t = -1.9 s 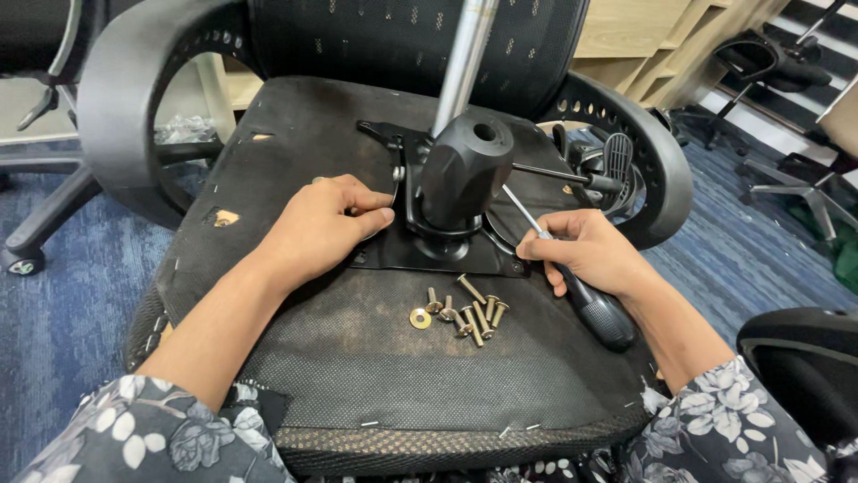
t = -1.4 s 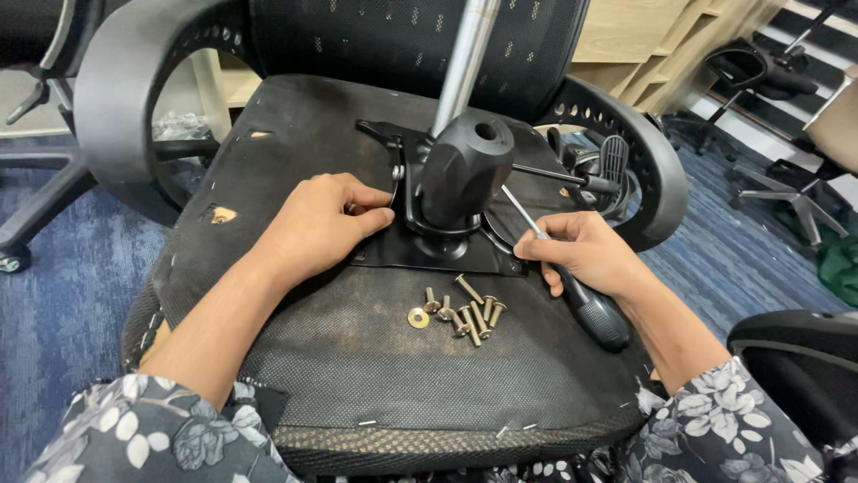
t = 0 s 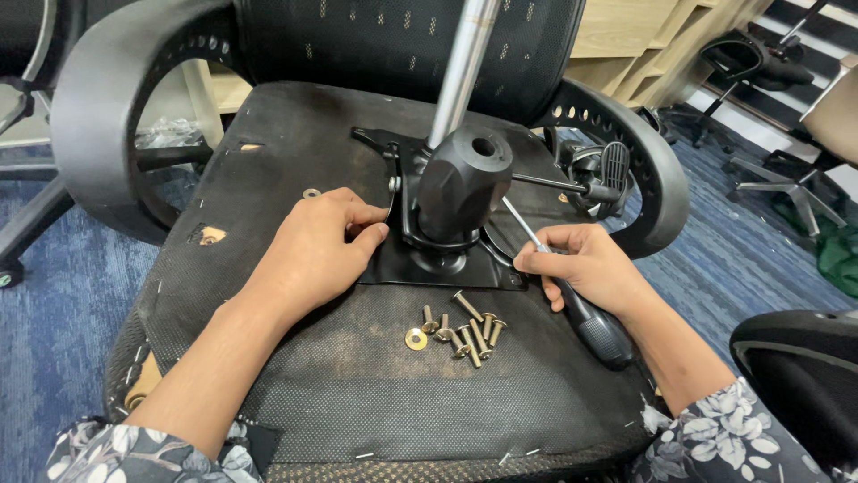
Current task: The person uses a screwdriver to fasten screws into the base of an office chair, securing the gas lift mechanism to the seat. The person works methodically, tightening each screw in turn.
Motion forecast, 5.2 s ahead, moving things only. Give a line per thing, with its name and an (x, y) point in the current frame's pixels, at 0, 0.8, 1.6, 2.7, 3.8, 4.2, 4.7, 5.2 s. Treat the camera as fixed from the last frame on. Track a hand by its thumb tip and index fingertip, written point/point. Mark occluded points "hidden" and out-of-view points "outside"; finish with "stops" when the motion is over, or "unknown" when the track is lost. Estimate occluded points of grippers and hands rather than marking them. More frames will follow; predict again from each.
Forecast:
black-handled flat screwdriver: (571, 295) (571, 293) (576, 294) (591, 272) (591, 283) (590, 280) (575, 295) (572, 285)
long brass bolt: (468, 305) (468, 305) (468, 305) (468, 305) (474, 308) (436, 208) (378, 134) hidden
left hand: (379, 229)/(385, 216) (382, 228)/(387, 216) (357, 205)/(363, 190) (372, 183)/(364, 159) (459, 304)/(466, 295) (414, 215)/(420, 197) (372, 126)/(373, 112) (438, 101)/(436, 95)
right hand: (522, 263)/(522, 269) (521, 260)/(521, 266) (530, 263)/(525, 261) (552, 237)/(540, 246) (557, 245)/(547, 254) (561, 242)/(544, 245) (540, 260)/(517, 237) (544, 251)/(522, 231)

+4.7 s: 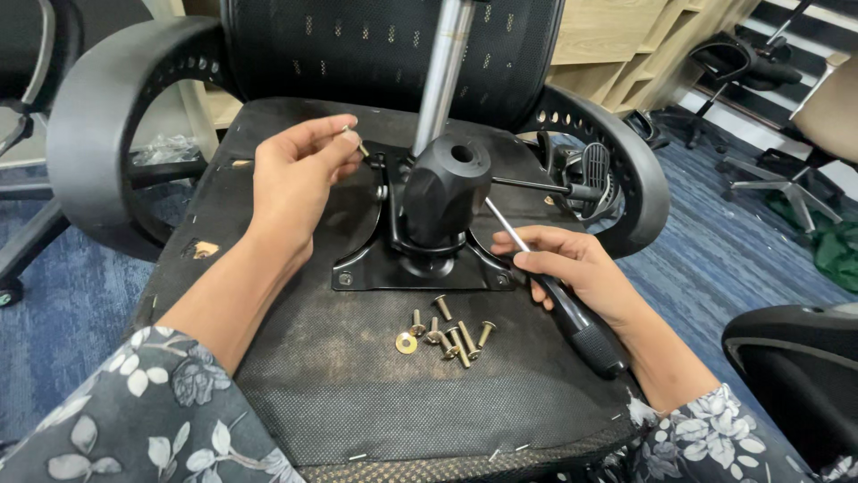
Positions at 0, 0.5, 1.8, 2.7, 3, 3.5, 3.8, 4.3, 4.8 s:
long brass bolt: (361, 146) hidden (457, 153) hidden hidden hidden hidden (459, 138) (459, 138)
long brass bolt: (460, 349) (460, 349) (460, 349) (460, 349) (447, 348) (353, 132) (349, 137) stops
left hand: (353, 138)/(354, 125) (420, 111)/(418, 105) (450, 153)/(462, 141) (459, 336)/(442, 321) (459, 388)/(438, 342) (345, 113)/(339, 106) (342, 128)/(345, 113) (345, 129)/(345, 122) (344, 135)/(339, 129)

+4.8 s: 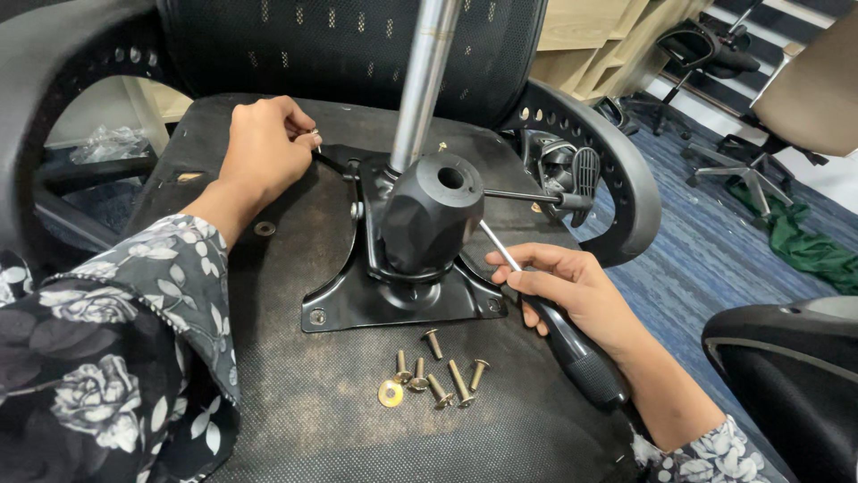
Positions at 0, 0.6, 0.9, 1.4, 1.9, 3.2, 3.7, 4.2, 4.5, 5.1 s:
black-handled flat screwdriver: (554, 318) (552, 318) (551, 320) (539, 324) (538, 326) (538, 326) (544, 311) stops
left hand: (313, 137)/(308, 130) (319, 134)/(317, 130) (325, 132)/(324, 126) (321, 136)/(319, 128) (307, 136)/(311, 120) (300, 139)/(313, 104) (254, 133)/(242, 131) (433, 356)/(440, 334) (431, 358)/(432, 344) (468, 458)/(466, 413)
right hand: (515, 278)/(492, 260) (514, 278)/(491, 260) (508, 286)/(490, 261) (492, 285)/(486, 268) (489, 284)/(483, 265) (492, 285)/(484, 267) (510, 270)/(495, 258) stops

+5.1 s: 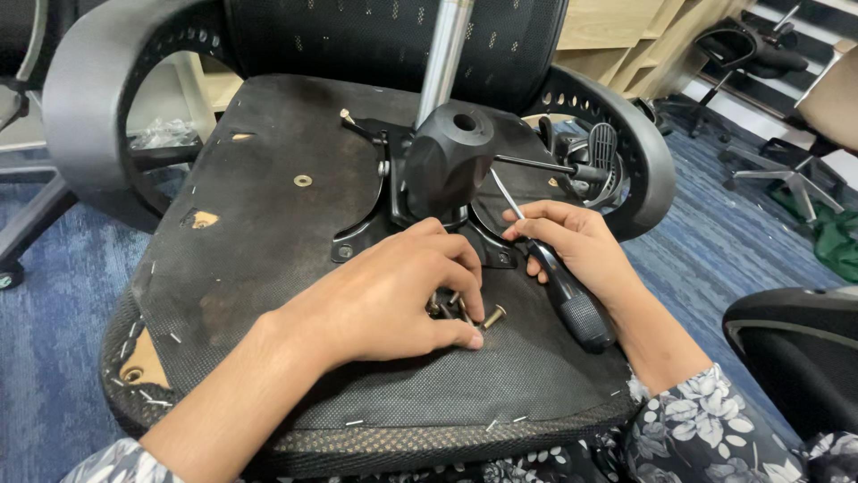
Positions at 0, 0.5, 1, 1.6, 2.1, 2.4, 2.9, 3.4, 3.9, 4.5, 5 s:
long brass bolt: (468, 319) (489, 283) (507, 251) (511, 242) (512, 248) stops
dull metal washer: (303, 180) (303, 180) (303, 180) (303, 180) (303, 180) (303, 180) (303, 180) (303, 180) (303, 180) (308, 178) (347, 201)
left hand: (474, 354)/(474, 324) (536, 228)/(538, 231) (512, 230)/(516, 224) (519, 249)/(516, 237) (491, 240)/(510, 217) (471, 248)/(486, 231) (458, 245)/(474, 232) (456, 243)/(474, 239) (473, 292)/(480, 271) (306, 166)/(291, 162) (343, 197)/(335, 188)
right hand: (522, 225)/(508, 218) (534, 217)/(517, 221) (529, 220)/(515, 217) (530, 220)/(514, 218) (531, 221)/(517, 218) (526, 222)/(516, 218) (519, 238)/(513, 224) (526, 238)/(517, 222) (523, 236)/(514, 222) (525, 236)/(515, 221) (522, 247)/(510, 235)

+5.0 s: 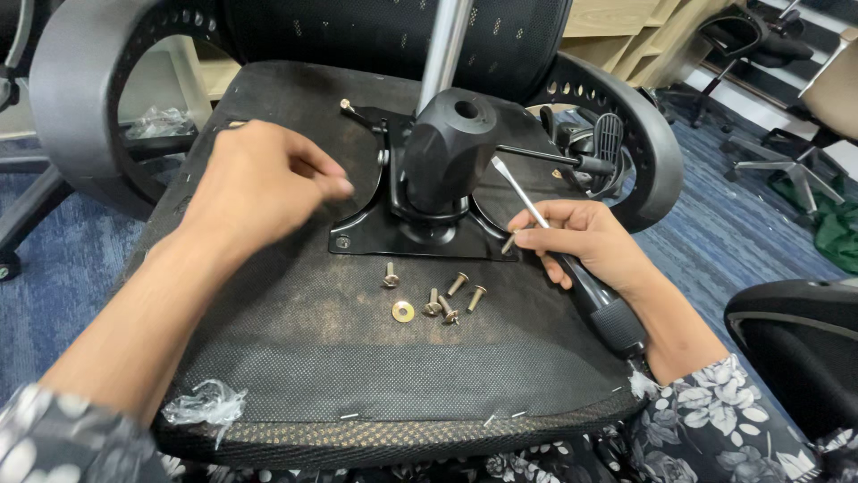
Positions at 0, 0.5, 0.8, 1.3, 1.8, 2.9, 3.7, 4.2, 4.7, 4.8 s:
black-handled flat screwdriver: (567, 263) (589, 253) (586, 255) (585, 256) (582, 257) (573, 267) stops
long brass bolt: (509, 243) (537, 221) (530, 227) (529, 227) (522, 233) (513, 239) stops
left hand: (341, 188)/(333, 178) (507, 236)/(513, 232) (500, 243)/(502, 236) (502, 247)/(514, 232) (506, 249)/(512, 204) (509, 247)/(512, 207) (510, 248)/(510, 214) (505, 242)/(506, 206) (508, 245)/(505, 194) (505, 244)/(504, 195)
right hand: (525, 239)/(513, 227) (557, 206)/(542, 206) (550, 210)/(537, 210) (545, 215)/(534, 212) (539, 228)/(535, 222) (527, 240)/(518, 237) (534, 238)/(517, 229) stops

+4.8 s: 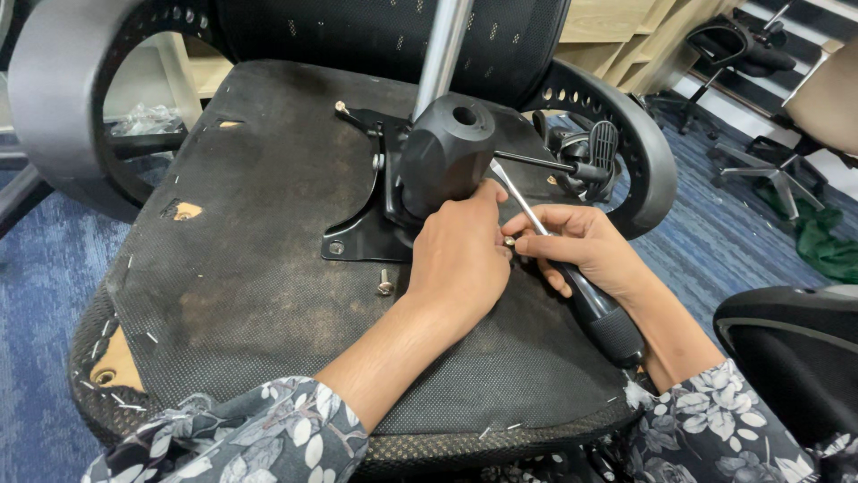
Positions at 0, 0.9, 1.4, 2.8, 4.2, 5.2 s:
black-handled flat screwdriver: (566, 268) (567, 268) (574, 261) (572, 258) (570, 260) (572, 252)
left hand: (498, 248)/(498, 199) (505, 250)/(496, 190) (507, 250)/(497, 192) (500, 245)/(519, 202) (429, 256)/(445, 241) (383, 267)/(387, 258)
right hand: (524, 244)/(508, 234) (526, 245)/(515, 236) (535, 237)/(528, 228) (534, 233)/(527, 225) (535, 227)/(526, 227) (539, 220)/(526, 219)

